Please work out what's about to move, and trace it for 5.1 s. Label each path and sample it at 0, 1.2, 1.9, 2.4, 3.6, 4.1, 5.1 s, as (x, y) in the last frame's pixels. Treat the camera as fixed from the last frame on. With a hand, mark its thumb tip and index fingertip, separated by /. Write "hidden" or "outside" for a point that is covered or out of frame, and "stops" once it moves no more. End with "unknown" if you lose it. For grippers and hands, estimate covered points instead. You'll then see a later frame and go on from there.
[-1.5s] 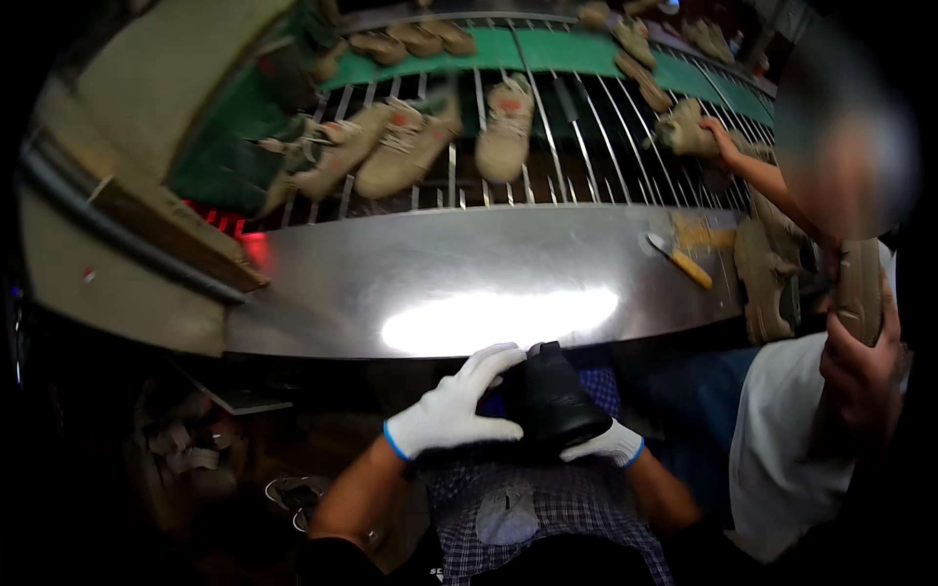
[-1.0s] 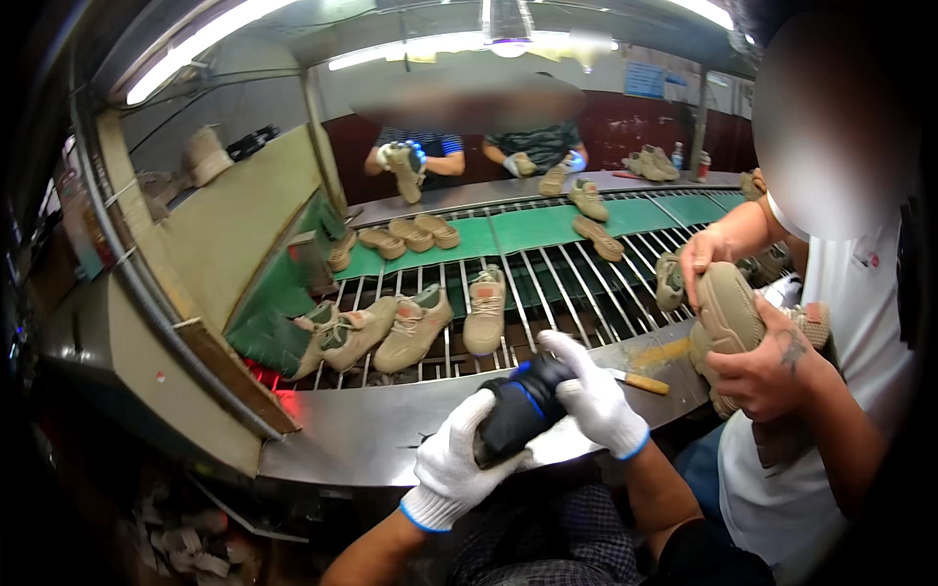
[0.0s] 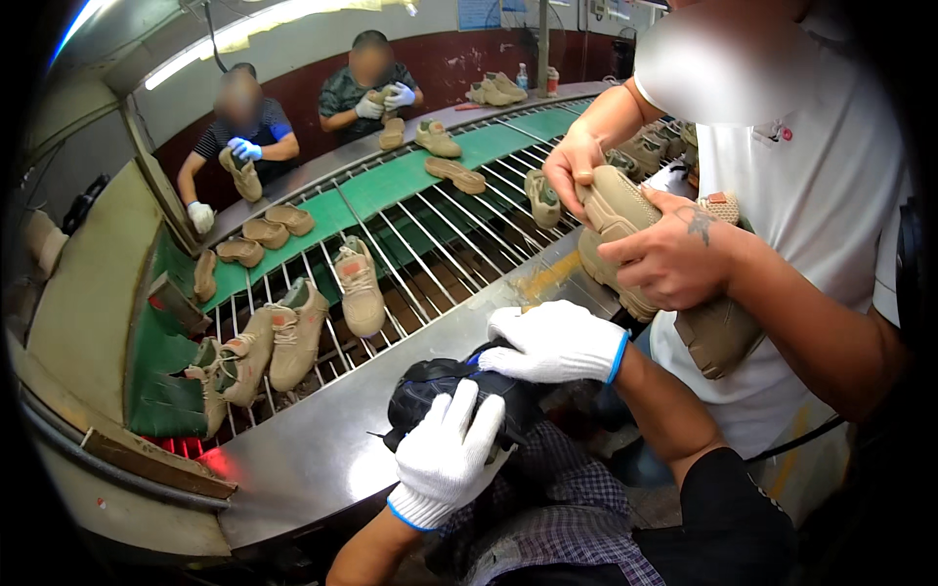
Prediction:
black sneaker with blue accents: (466, 398) (370, 427) (376, 407) (374, 413) (314, 406) (327, 383) (365, 416)
wooden-handled knife: hidden (429, 385) (383, 432) (369, 424) (453, 352) stops
left hand: (500, 444)/(493, 393) (385, 480)/(323, 461) (381, 469)/(338, 408) (375, 468)/(341, 422) (300, 423)/(255, 410) (312, 392)/(264, 375) (408, 448)/(395, 422)
right hand: (489, 358)/(507, 339) (451, 398)/(453, 378) (383, 432)/(386, 443) (407, 427)/(408, 413) (329, 382)/(321, 363) (350, 374)/(338, 326) (407, 385)/(406, 367)

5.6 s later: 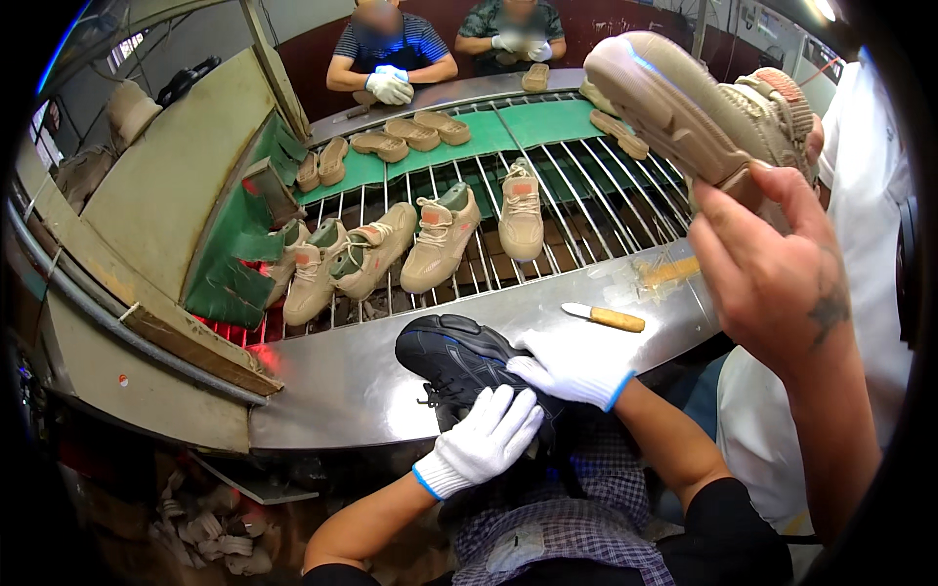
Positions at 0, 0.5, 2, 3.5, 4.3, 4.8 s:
black sneaker with blue accents: (476, 374) (474, 373) (507, 450) (513, 405) (522, 341) (571, 220)
left hand: (523, 433)/(534, 409) (511, 439)/(522, 411) (493, 405)/(506, 381) (500, 370)/(493, 350) (469, 370)/(465, 341) (402, 377)/(400, 363)
right hand: (514, 366)/(522, 348) (484, 357)/(507, 341) (526, 393)/(521, 385) (526, 419)/(521, 402) (515, 358)/(508, 351) (548, 312)/(539, 313)

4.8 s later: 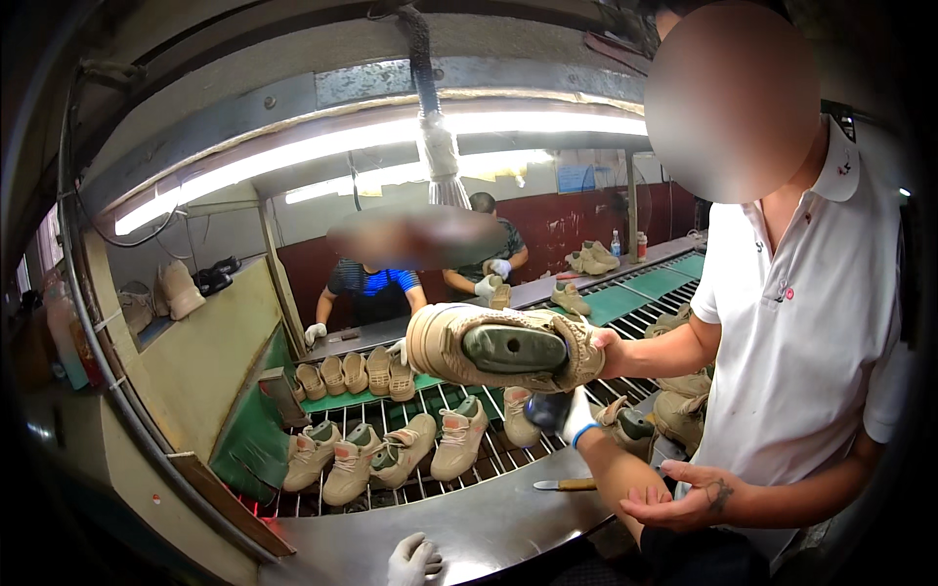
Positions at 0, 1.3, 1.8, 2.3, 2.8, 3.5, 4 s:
tan rubber sole: (402, 378) (402, 378) (402, 378) (402, 378) (402, 378) (409, 405) (393, 391)
left hand: (430, 544)/(424, 535) (412, 543)/(408, 531) (412, 522)/(402, 503) (409, 407)/(404, 388) (419, 411)/(421, 381) (393, 403)/(396, 393) (374, 401)/(383, 387)
right hand: (544, 477)/(537, 483) (529, 479)/(525, 478) (543, 382)/(547, 376) (539, 353)/(546, 348) (630, 365)/(641, 350) (674, 363)/(696, 345) (680, 354)/(695, 342)

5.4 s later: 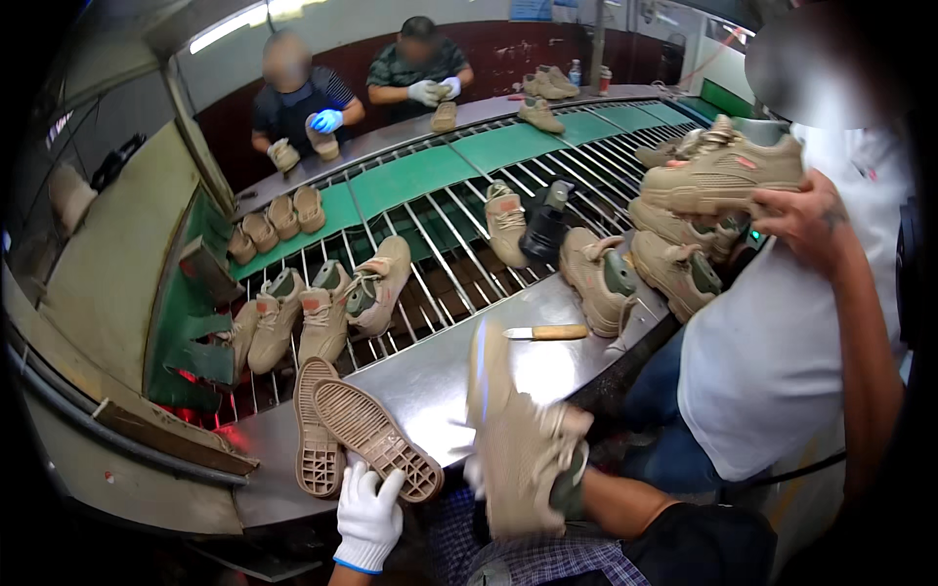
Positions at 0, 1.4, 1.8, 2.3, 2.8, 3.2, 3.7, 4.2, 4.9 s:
tan rubber sole: (377, 437) (518, 464) (528, 455) (522, 457) (535, 458) (529, 499) (533, 446) (536, 455) (536, 453)
beige lace-up shoe upper: (516, 432) (568, 489) (561, 498) (554, 496) (564, 489) (575, 487) (573, 475) (570, 481) (567, 490)
left hand: (382, 493)/(391, 473) (520, 460)/(512, 429) (550, 501)/(524, 440) (540, 494)/(519, 442) (550, 471)/(540, 430) (567, 471)/(567, 417) (534, 465)/(541, 418) (531, 483)/(535, 431) (531, 495)/(527, 447)
right hand: (549, 375)/(500, 378) (585, 459)/(551, 475) (575, 478)/(546, 488) (565, 476)/(539, 484) (575, 463)/(544, 475) (598, 449)/(550, 461) (599, 437)/(547, 461) (598, 451)/(556, 454) (599, 454)/(552, 459)

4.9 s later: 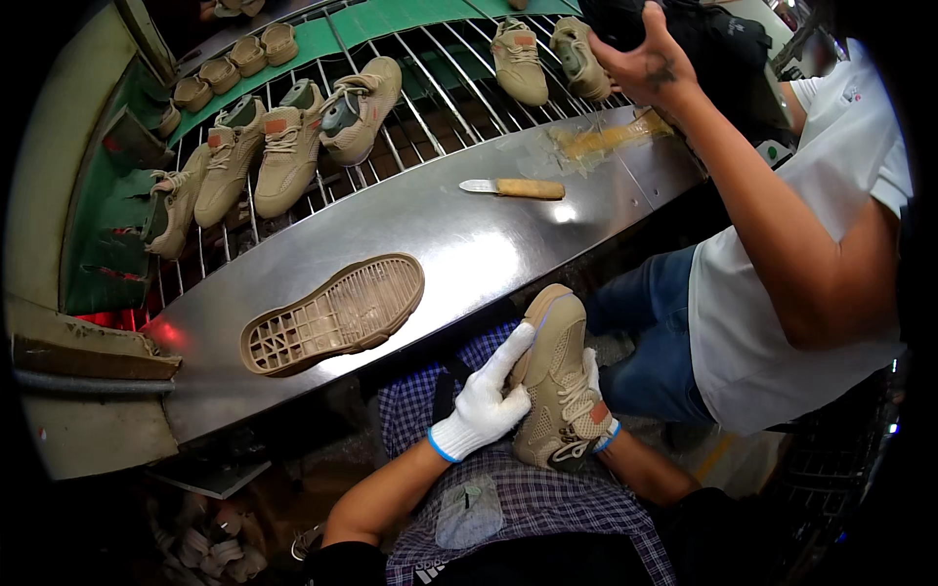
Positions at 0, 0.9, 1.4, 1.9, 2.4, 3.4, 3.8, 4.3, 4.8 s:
tan rubber sole: (531, 334) (516, 339) (473, 335) (482, 339) (503, 362) (482, 320) (464, 289) (477, 339) (525, 362)
beige lace-up shoe upper: (558, 384) (488, 398) (460, 390) (462, 396) (464, 404) (465, 381) (490, 382) (472, 377) (490, 379)
left hand: (520, 387)/(521, 324) (466, 352)/(457, 291) (443, 350)/(423, 297) (439, 337)/(434, 295) (444, 308)/(439, 307) (421, 278)/(434, 277) (426, 304)/(440, 276) (420, 385)/(412, 346) (491, 397)/(456, 329)
right hand: (591, 344)/(538, 344) (550, 410)/(547, 363) (453, 316)/(441, 289) (491, 389)/(476, 314) (483, 345)/(458, 300) (482, 331)/(474, 299) (460, 324)/(455, 289) (540, 332)/(502, 326) (503, 341)/(485, 322)

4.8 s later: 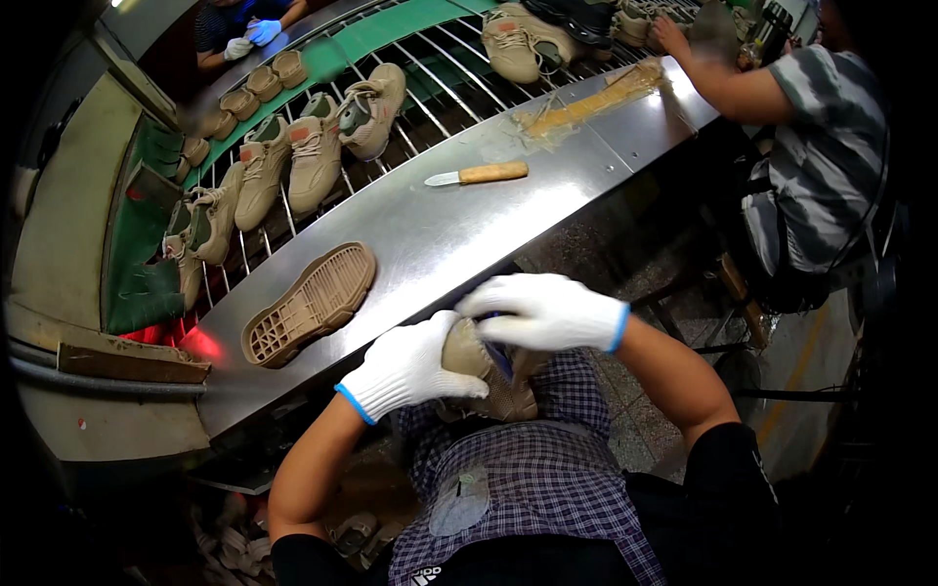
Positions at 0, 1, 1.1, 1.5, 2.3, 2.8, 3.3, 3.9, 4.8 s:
wooden-handled knife: (479, 174) (479, 174) (479, 174) (479, 174) (479, 174) (479, 174) (457, 181) (503, 214) (497, 240)
tan rubber sole: (520, 356) (516, 389) (514, 380) (498, 363) (502, 420) (549, 379) (431, 211) (423, 215) (455, 203)
beige lace-up shoe upper: (484, 374) (478, 330) (475, 323) (474, 323) (470, 379) (492, 409) (432, 245) (438, 250) (451, 256)
left hand: (481, 392)/(452, 323) (518, 409)/(477, 370) (516, 399)/(474, 363) (507, 387)/(461, 354) (455, 414)/(451, 325) (480, 428)/(468, 392) (475, 284)/(474, 269) (432, 274)/(405, 216) (470, 255)/(437, 175)
right hand: (493, 333)/(480, 314) (518, 419)/(515, 352) (516, 411)/(512, 342) (516, 401)/(501, 325) (524, 438)/(491, 377) (503, 327)/(463, 267) (474, 195)/(469, 167) (525, 234)/(529, 228) (509, 257)/(505, 238)

